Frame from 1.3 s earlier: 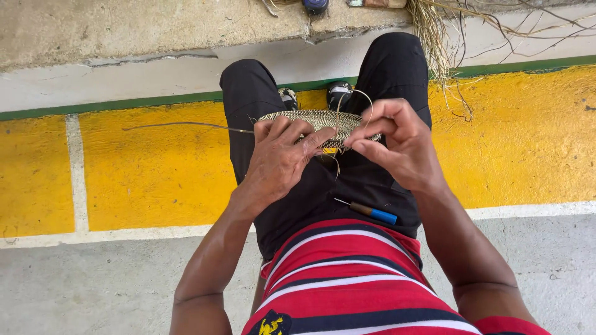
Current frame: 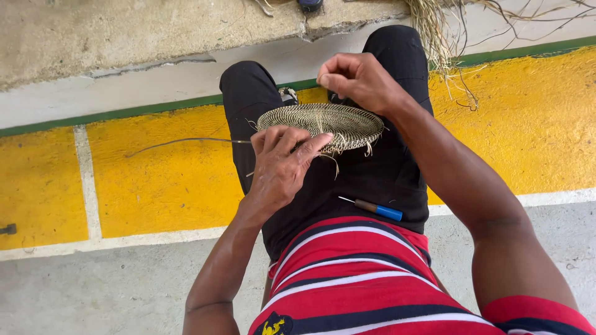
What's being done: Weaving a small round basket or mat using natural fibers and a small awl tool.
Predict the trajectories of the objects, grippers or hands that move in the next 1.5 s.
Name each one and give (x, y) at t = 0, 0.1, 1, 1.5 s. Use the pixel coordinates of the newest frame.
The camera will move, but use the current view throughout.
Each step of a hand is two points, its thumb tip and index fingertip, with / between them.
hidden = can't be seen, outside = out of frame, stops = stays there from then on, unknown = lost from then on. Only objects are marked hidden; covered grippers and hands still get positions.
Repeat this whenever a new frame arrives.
thin pale weaving fiber strand: (320, 108) (322, 96) (336, 100) (347, 103)
left hand: (314, 156)/(330, 136) (315, 156)/(329, 135) (317, 153)/(322, 127) (318, 154)/(326, 130)
right hand: (323, 102)/(317, 100) (327, 104)/(317, 104) (357, 98)/(350, 97) (342, 137)/(343, 130)

